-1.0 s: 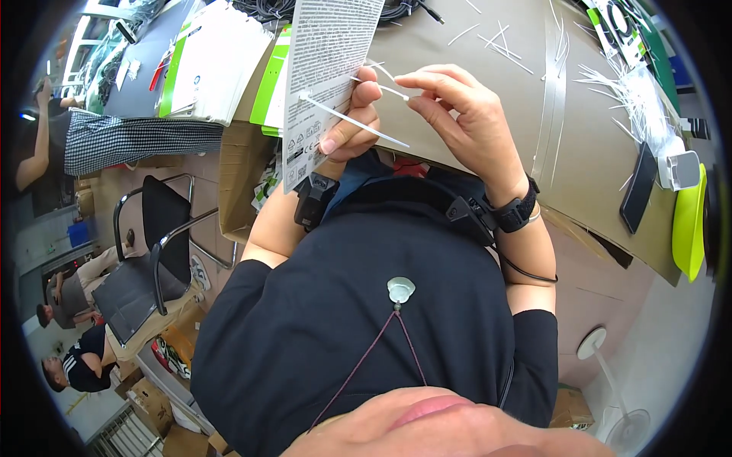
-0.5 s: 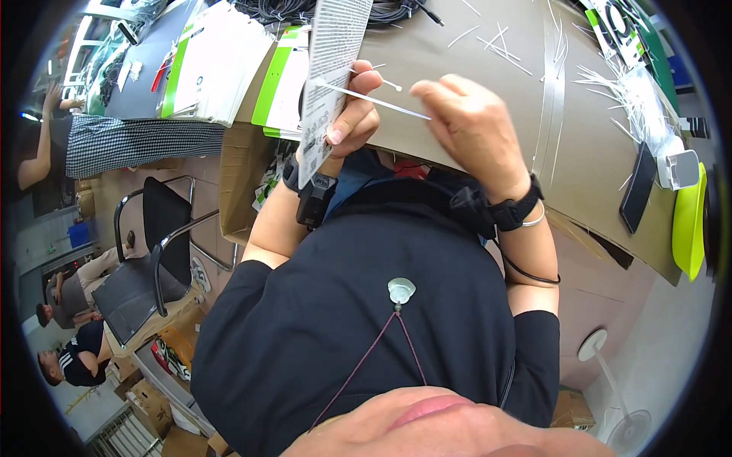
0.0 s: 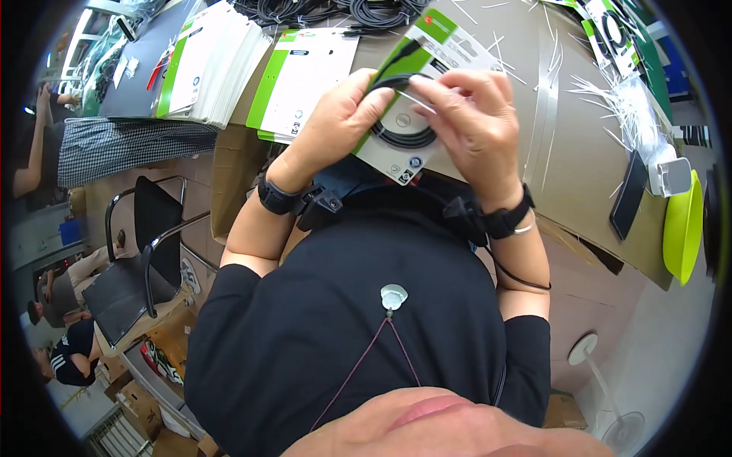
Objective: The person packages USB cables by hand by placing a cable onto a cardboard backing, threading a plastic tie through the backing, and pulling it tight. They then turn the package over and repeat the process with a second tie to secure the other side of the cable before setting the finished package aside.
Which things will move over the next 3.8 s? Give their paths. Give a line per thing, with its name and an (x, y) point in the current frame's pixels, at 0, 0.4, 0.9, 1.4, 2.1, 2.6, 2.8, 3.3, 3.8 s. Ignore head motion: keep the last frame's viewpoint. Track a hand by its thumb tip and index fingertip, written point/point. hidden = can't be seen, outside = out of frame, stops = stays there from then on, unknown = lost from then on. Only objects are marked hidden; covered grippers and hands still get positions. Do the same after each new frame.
green and white cardboard backing card: (426, 97) (444, 74) (435, 75) (432, 73) (433, 73) (434, 75) (436, 75) (445, 80) (441, 111)
coiled black USB cable: (403, 111) (420, 91) (417, 95) (414, 94) (417, 93) (419, 95) (418, 96) (424, 99) (424, 118)
white plastic zip tie: (416, 102) (462, 75) (436, 88) (422, 95) (423, 96) (422, 95) (422, 94) (426, 97) (434, 115)
left hand: (387, 91)/(394, 80) (415, 100)/(418, 75) (397, 95)/(412, 73) (396, 97)/(411, 67) (398, 97)/(412, 70) (398, 100)/(413, 70) (400, 101)/(412, 72) (405, 116)/(427, 86) (413, 137)/(433, 104)
right hand: (436, 100)/(433, 78) (454, 102)/(441, 94) (444, 106)/(431, 106) (430, 110)/(430, 113) (433, 110)/(432, 113) (432, 110)/(430, 112) (432, 108)/(429, 111) (438, 104)/(444, 104) (453, 43)/(463, 31)

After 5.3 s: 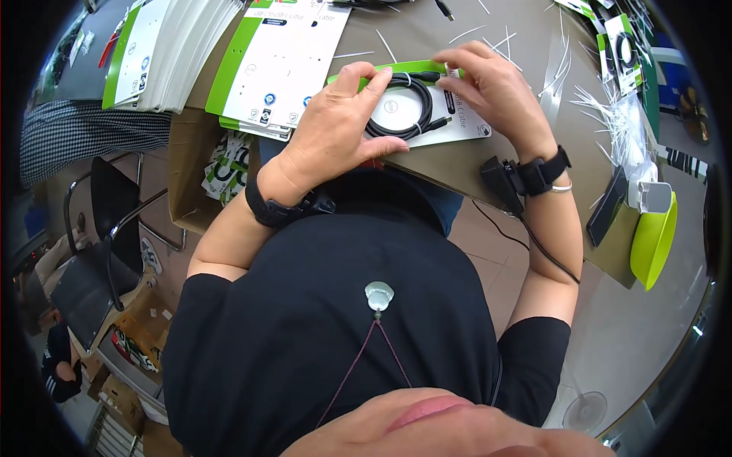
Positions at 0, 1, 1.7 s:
left hand: (401, 149)/(387, 74) (377, 101)/(373, 85) (379, 90)/(383, 71)
right hand: (449, 76)/(452, 64) (424, 90)/(440, 89) (408, 75)/(433, 49)

